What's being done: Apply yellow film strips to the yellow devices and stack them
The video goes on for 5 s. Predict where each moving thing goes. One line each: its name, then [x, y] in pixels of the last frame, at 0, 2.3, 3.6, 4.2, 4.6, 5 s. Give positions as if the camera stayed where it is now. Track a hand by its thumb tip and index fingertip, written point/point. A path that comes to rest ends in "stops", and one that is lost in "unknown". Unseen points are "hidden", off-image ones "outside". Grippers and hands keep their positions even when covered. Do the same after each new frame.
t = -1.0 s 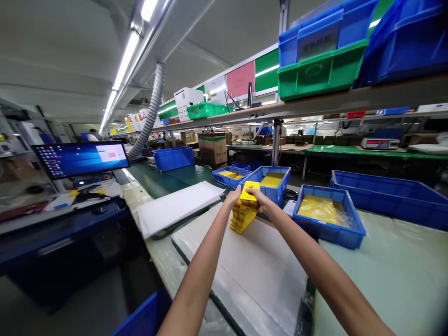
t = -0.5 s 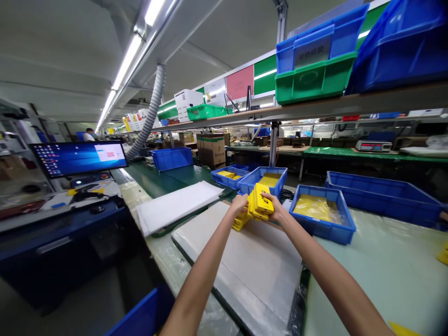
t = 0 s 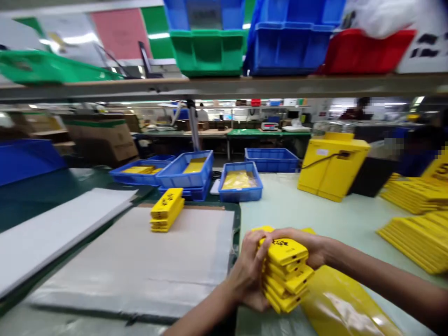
stack of yellow devices: [283, 269] hidden [305, 259] stops
yellow film strip: hidden hidden [314, 236] [307, 243] [308, 245] [304, 237]
right hand: [264, 237]/[257, 255] [324, 245]/[328, 243] [306, 220]/[309, 226] [303, 229]/[305, 232] [307, 233]/[309, 234] [310, 231]/[311, 228]

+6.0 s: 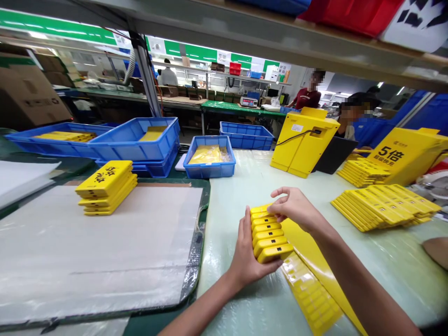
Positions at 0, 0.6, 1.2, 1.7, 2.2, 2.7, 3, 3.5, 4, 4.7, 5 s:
plain yellow backing sheet: [318, 261] [318, 261] [330, 264] [294, 195] [212, 154] stops
yellow film strip: hidden hidden hidden hidden hidden hidden hidden hidden hidden [339, 296] [305, 231]
yellow film strip: hidden hidden hidden hidden hidden hidden hidden hidden hidden [342, 305] [321, 249]
left hand: [284, 263]/[247, 208] [284, 263]/[249, 208] [281, 260]/[250, 208] [283, 273]/[248, 212] [282, 276]/[247, 213] [276, 252]/[249, 205] [277, 249]/[249, 203] [274, 249]/[249, 203] [274, 250]/[248, 203] [279, 256]/[249, 206] [283, 262]/[250, 208]
right hand: [268, 212]/[271, 198] [268, 213]/[273, 200] [311, 235]/[317, 226] [278, 174]/[281, 182] [219, 149]/[222, 142] [324, 243]/[316, 245] [350, 295]/[339, 287] [344, 292]/[337, 284] [341, 292]/[338, 295] [349, 292]/[352, 298] [320, 227]/[320, 231]

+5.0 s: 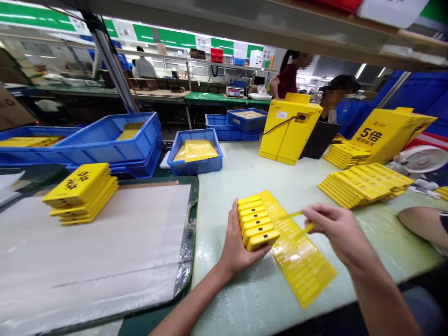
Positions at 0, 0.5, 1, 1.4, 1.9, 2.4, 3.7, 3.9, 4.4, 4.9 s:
yellow film strip: [289, 217] [251, 210] [253, 213] hidden hidden hidden hidden hidden hidden hidden
yellow film strip: [304, 231] [265, 223] [272, 227] [257, 216] [252, 221] hidden hidden hidden hidden hidden
yellow film strip: hidden hidden hidden hidden hidden hidden hidden hidden [266, 220] [254, 225]
yellow film strip: hidden hidden hidden hidden hidden hidden hidden hidden [281, 239] [271, 246]
right hand: [302, 212]/[303, 215] [255, 203]/[263, 209] [263, 206]/[271, 215] [258, 207]/[262, 205] [258, 211]/[260, 212] [292, 201]/[286, 198] [315, 261]/[315, 255] [321, 256]/[322, 258] [272, 214]/[280, 219] [259, 215]/[267, 223]

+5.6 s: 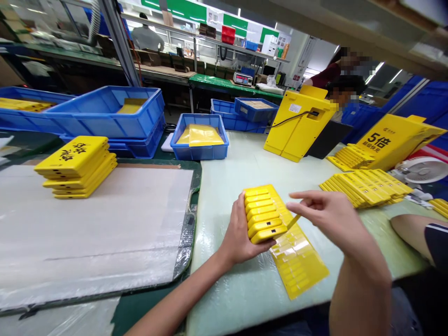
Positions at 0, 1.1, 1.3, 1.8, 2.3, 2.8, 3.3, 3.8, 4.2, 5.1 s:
yellow film strip: [293, 221] [265, 224] [265, 224] hidden hidden hidden hidden hidden hidden hidden
yellow film strip: hidden hidden hidden hidden hidden hidden [314, 250] [274, 230] [270, 232] [269, 234]
left hand: [277, 244]/[246, 192] [277, 243]/[245, 192] [276, 244]/[245, 192] [274, 238]/[245, 190] [272, 234]/[244, 188] [273, 239]/[244, 191] [275, 242]/[245, 191] stops
right hand: [283, 207]/[286, 204] [274, 219]/[276, 214] [274, 219]/[276, 214] [300, 210]/[295, 205] [317, 251]/[315, 248] [315, 252]/[311, 249] [318, 254]/[317, 256] [283, 222]/[289, 222] [279, 225]/[285, 224] [281, 232]/[292, 227]

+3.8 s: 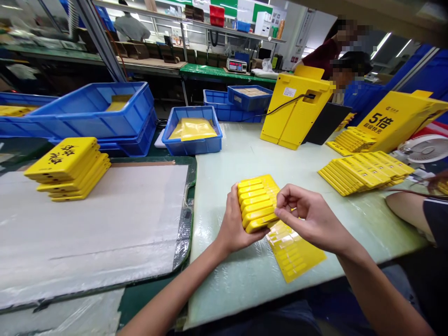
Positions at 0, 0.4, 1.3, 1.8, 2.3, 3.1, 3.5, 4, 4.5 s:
right hand: [273, 211]/[279, 211] [269, 214]/[275, 214] [272, 221]/[282, 216] [271, 222]/[281, 211] [267, 205]/[285, 202] [255, 213]/[256, 219] [252, 214]/[254, 220] [252, 211]/[254, 217] [270, 190]/[272, 198]

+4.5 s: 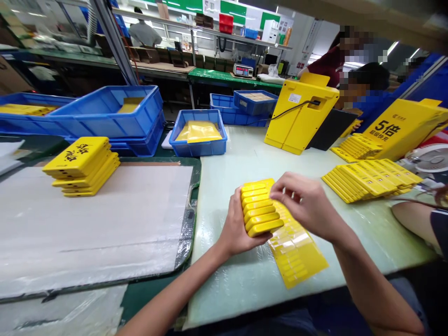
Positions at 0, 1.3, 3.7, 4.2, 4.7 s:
right hand: [273, 194]/[274, 201] [248, 207]/[251, 215] [261, 186]/[263, 191] [263, 168]/[265, 173] [273, 165]/[274, 170]

